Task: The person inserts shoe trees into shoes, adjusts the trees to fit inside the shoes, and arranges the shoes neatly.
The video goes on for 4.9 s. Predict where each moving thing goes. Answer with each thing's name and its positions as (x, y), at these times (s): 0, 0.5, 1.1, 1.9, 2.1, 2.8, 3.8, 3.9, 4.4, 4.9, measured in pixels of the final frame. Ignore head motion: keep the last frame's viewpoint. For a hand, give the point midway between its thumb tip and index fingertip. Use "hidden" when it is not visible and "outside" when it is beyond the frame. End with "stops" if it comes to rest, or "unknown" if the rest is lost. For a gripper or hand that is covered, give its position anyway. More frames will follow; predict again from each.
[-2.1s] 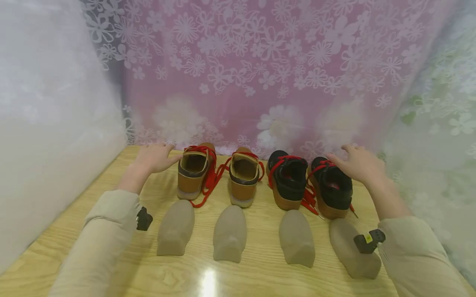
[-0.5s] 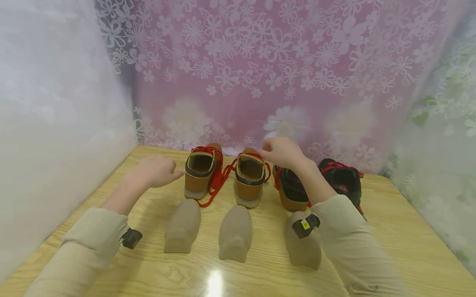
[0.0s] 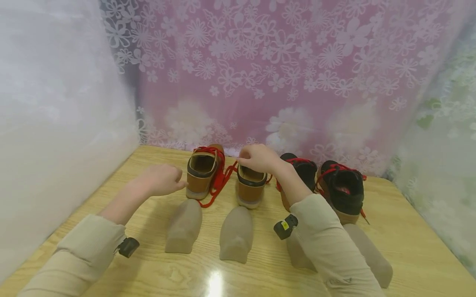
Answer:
beige shoe tree: (184, 227) (184, 227) (184, 227) (184, 227) (186, 226) (188, 226) (186, 223) (186, 223) (187, 216) (185, 203)
left hand: (186, 185) (186, 195) (198, 202) (200, 227) (198, 229) (193, 235) (190, 231) (188, 231) (186, 225) (186, 211)
right hand: (244, 161) (232, 169) (221, 171) (218, 174) stops

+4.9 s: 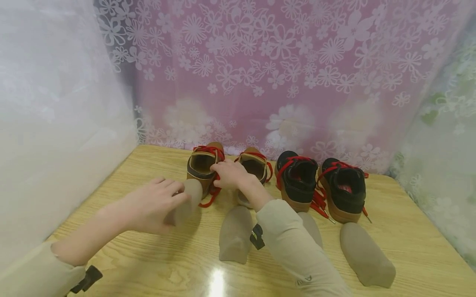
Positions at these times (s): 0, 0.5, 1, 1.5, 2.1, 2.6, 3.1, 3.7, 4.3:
beige shoe tree: (184, 204) (184, 185) (189, 171) (192, 167) (193, 168) (196, 168) stops
left hand: (185, 213) (187, 196) (191, 180) (196, 173) (197, 174) (199, 173) (201, 172) stops

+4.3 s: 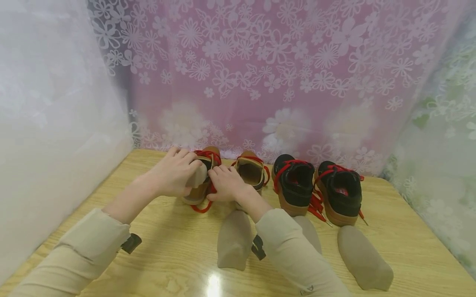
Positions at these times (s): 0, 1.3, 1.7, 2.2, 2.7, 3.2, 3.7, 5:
beige shoe tree: (196, 175) (200, 173) (202, 173) (203, 172) (203, 172) (202, 171) (203, 169) (204, 166)
left hand: (201, 176) (203, 172) (205, 173) (206, 170) (208, 172) (207, 170) (208, 170) (207, 166)

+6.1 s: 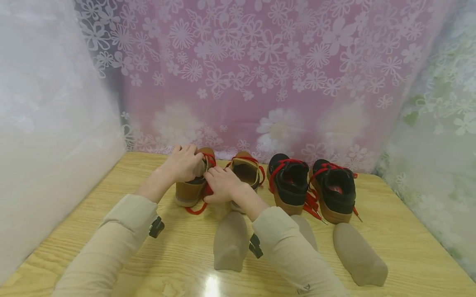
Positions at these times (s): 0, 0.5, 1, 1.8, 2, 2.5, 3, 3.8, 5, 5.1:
left hand: (203, 168) (204, 167) (205, 167) (207, 164) stops

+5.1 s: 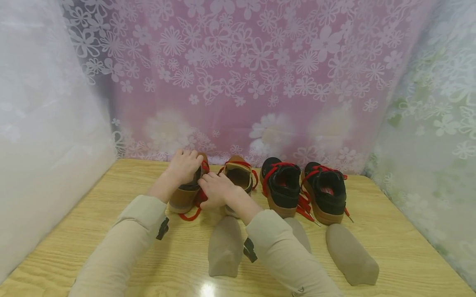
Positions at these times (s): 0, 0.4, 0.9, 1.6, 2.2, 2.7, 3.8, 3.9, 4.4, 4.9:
beige shoe tree: (196, 177) (193, 178) (190, 180) hidden hidden (186, 177) stops
left hand: (202, 167) (200, 168) (198, 168) (202, 172) (208, 174) (218, 190) (235, 249) (237, 253) (236, 261) (236, 262)
right hand: (206, 194) (203, 196) (201, 196) (214, 187) (239, 181) (246, 185) (252, 192) stops

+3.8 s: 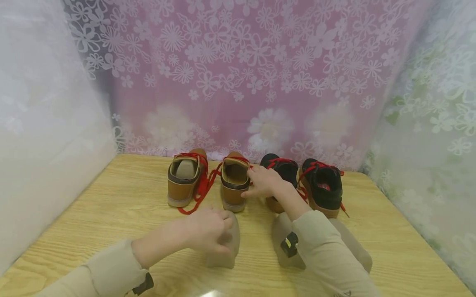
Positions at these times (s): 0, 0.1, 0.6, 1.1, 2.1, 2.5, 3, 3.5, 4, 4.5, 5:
beige shoe tree: (227, 241) (228, 240) (229, 241) (229, 241) (225, 237) (222, 232) (220, 224) (218, 206) (219, 188) (223, 180) (228, 179)
left hand: (233, 241) (235, 245) (234, 253) (234, 254) (229, 245) (219, 239) (214, 232) (215, 212) (216, 194) (224, 184) (228, 182)

